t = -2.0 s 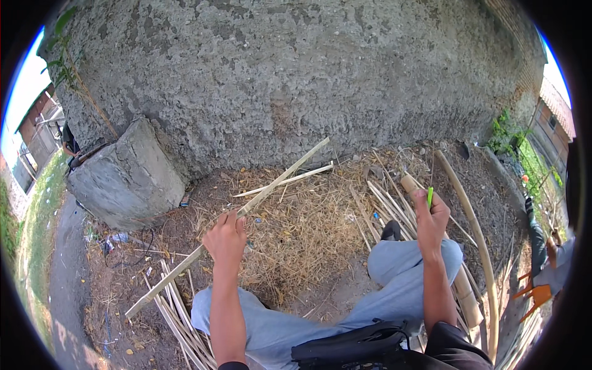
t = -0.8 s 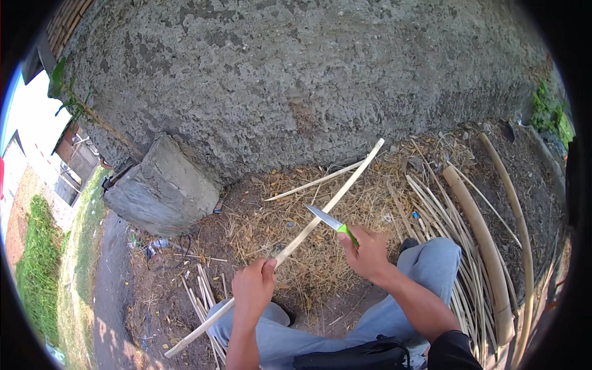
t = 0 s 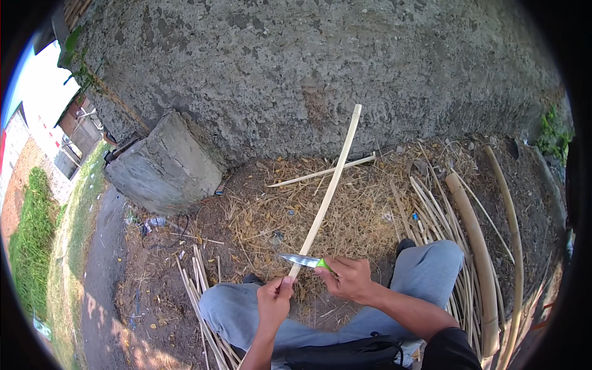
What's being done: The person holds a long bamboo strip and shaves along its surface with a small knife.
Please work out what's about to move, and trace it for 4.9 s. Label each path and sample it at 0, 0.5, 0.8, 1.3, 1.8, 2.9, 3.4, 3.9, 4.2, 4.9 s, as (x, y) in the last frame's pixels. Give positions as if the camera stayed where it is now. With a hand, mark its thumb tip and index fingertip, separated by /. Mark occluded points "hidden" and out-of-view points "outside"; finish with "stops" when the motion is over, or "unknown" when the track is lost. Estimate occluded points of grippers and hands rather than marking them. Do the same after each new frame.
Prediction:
long pale bamboo strip: (308, 244) (312, 246) (316, 245) (318, 263) (310, 270) (320, 271) (311, 297) (304, 262) (311, 266) (320, 273)
small green-handled knife: (316, 263) (311, 272) (313, 278) (317, 293) (309, 297) (325, 277) (371, 224) (313, 287) (311, 290) (332, 262)
left hand: (288, 277)/(295, 282) (289, 283)/(291, 289) (290, 292)/(293, 296) (293, 305)/(297, 310) (291, 310)/(296, 315) (295, 311)/(298, 318) (272, 338)/(273, 340) (284, 307)/(288, 306) (284, 303)/(293, 311) (295, 312)/(296, 318)
right hand: (318, 271)/(324, 261) (312, 281)/(320, 270) (316, 285)/(322, 274) (319, 302)/(325, 289) (313, 305)/(318, 294) (328, 283)/(337, 277) (369, 227)/(370, 232) (315, 292)/(319, 287) (312, 297)/(318, 288) (330, 272)/(338, 268)

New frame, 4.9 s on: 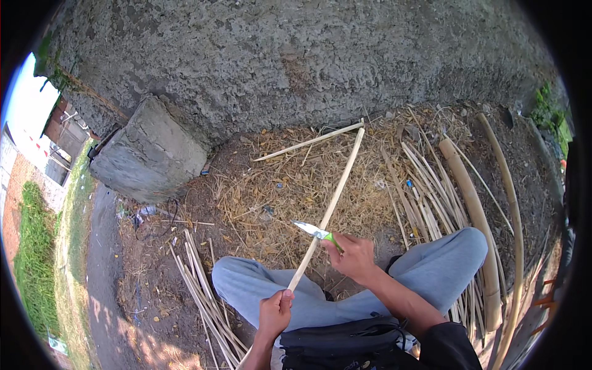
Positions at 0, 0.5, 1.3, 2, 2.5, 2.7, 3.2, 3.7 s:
long pale bamboo strip: (313, 247) (311, 258) (307, 233) (300, 254) (295, 258) (297, 261) (296, 268) (296, 270)
small green-handled knife: (325, 235) (340, 218) (313, 255) (336, 218) (323, 238) (337, 215) (327, 233) (319, 253)
left hand: (290, 291)/(292, 298) (278, 309)/(280, 315) (283, 285)/(287, 294) (270, 308)/(271, 314) (262, 314)/(265, 315) (262, 318)/(265, 318) (256, 324)/(254, 333) (254, 326)/(256, 332)
right hand: (323, 246)/(331, 240) (339, 224)/(347, 222) (316, 259)/(325, 252) (336, 224)/(344, 224) (326, 239)/(335, 236) (336, 225)/(342, 223) (332, 233)/(338, 232) (324, 253)/(331, 250)

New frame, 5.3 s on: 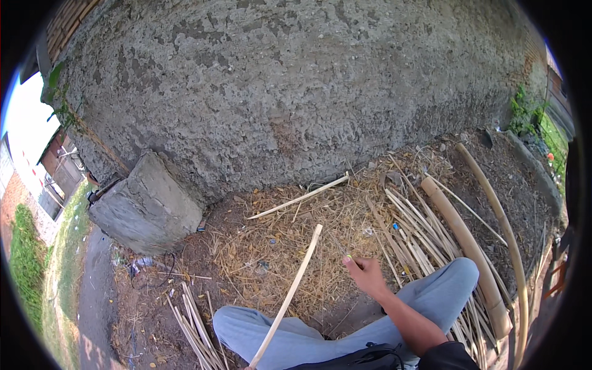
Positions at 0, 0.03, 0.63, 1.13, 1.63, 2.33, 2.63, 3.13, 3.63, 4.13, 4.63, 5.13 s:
long pale bamboo strip: (283, 309) (283, 310) (290, 311) (293, 301) (311, 276) (319, 265) (321, 267) (324, 264) (317, 300) (304, 270) (321, 295) (303, 282)
small green-handled knife: (348, 256) (347, 257) (334, 268) (328, 281) (326, 281) (325, 289) (343, 266) (339, 272) (379, 230) (307, 303) (360, 246) (307, 312)
left hand: (249, 369)/outside (249, 369)/outside (257, 363)/(264, 369) (264, 351)/(270, 353) (284, 325)/(287, 329) (292, 312)/(290, 311) (293, 314)/(290, 314) (293, 317)/(291, 316) (271, 349)/(271, 348) (279, 322)/(282, 323) (289, 343)/(290, 344) (276, 333)/(277, 334)
right hand: (346, 260)/(354, 276) (346, 260)/(354, 277) (334, 275)/(338, 273) (327, 289)/(334, 282) (323, 295)/(327, 282) (329, 293)/(334, 281) (338, 280)/(344, 271) (338, 278)/(345, 272) (379, 237)/(384, 242) (308, 313)/(315, 303) (359, 251)/(364, 253) (312, 314)/(317, 305)

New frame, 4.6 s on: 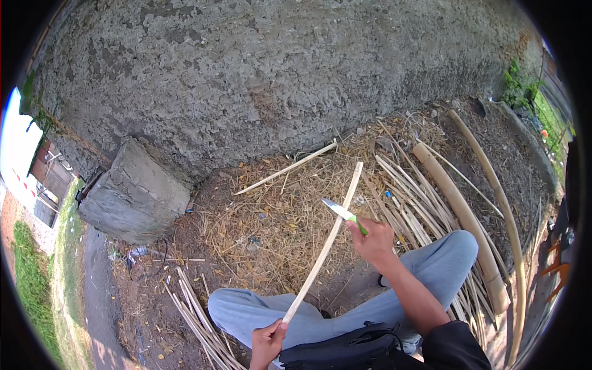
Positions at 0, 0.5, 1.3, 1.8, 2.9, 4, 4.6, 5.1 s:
long pale bamboo strip: (314, 271) (294, 258) (291, 273) (298, 255) (287, 277) (221, 245) (375, 153) (367, 152)
small green-handled knife: (352, 217) (300, 291) (307, 277) (301, 289) (382, 202) (342, 241) (346, 241) (320, 260)
left hand: (285, 324)/(285, 324) (271, 314)/(272, 314) (265, 327)/(264, 324) (278, 312)/(280, 311) (248, 331)/(246, 326) (261, 279)/(211, 273) (322, 276)/(323, 268) (304, 274)/(310, 274)
right hand: (351, 223)/(357, 225) (306, 293)/(310, 283) (313, 279)/(318, 268) (303, 298)/(307, 286) (370, 208)/(365, 212) (327, 253)/(332, 246) (326, 250)/(333, 252) (323, 267)/(326, 255)

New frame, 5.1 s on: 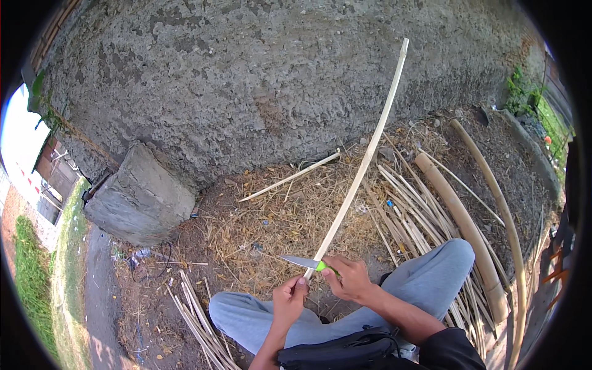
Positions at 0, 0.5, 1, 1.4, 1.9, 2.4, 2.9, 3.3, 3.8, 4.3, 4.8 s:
long pale bamboo strip: (366, 162) (327, 158) (380, 194) (390, 200) (386, 207) (395, 204) (402, 196) (409, 152) (294, 261) (307, 241) (295, 217)
small green-handled knife: (318, 265) (319, 268) (373, 212) (386, 209) (391, 209) (395, 212) (388, 217) (370, 226) (336, 255) (355, 238) (332, 254)
left hand: (303, 279)/(309, 279) (291, 280)/(298, 286) (303, 290)/(304, 281) (298, 289)/(288, 272) (288, 291)/(284, 282) (284, 284)/(281, 279) (276, 282)/(278, 285) (256, 283)/(259, 285) (234, 293)/(212, 283) (243, 307)/(241, 311) (257, 309)/(261, 315)
right hand: (321, 272)/(324, 261) (321, 274)/(325, 264) (360, 221)/(356, 212) (371, 218)/(368, 211) (376, 217)/(374, 210) (379, 219)/(376, 211) (372, 224)/(370, 216) (364, 230)/(363, 218) (352, 250)/(339, 243) (348, 246)/(345, 233) (333, 262)/(337, 252)

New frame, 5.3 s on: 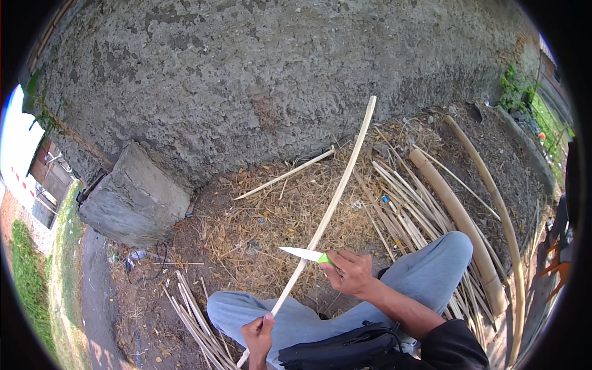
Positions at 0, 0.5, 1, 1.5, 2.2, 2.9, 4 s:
long pale bamboo strip: (321, 230) (315, 245) (304, 285) (261, 291) (317, 277) (314, 275) (298, 245)
small green-handled knife: (321, 257) (331, 242) (359, 206) (396, 193) (360, 218) (340, 245) (386, 208)
left hand: (269, 314)/(272, 321) (268, 327)/(267, 332) (249, 356)/(250, 365) (230, 367)/outside (258, 346)/(255, 345) (262, 345)/(260, 343) (254, 333)/(256, 337)
right hand: (323, 264)/(328, 254) (330, 255)/(335, 248) (362, 216)/(366, 214) (393, 199)/(387, 206) (347, 229)/(348, 234) (330, 255)/(331, 257) (374, 221)/(379, 211)

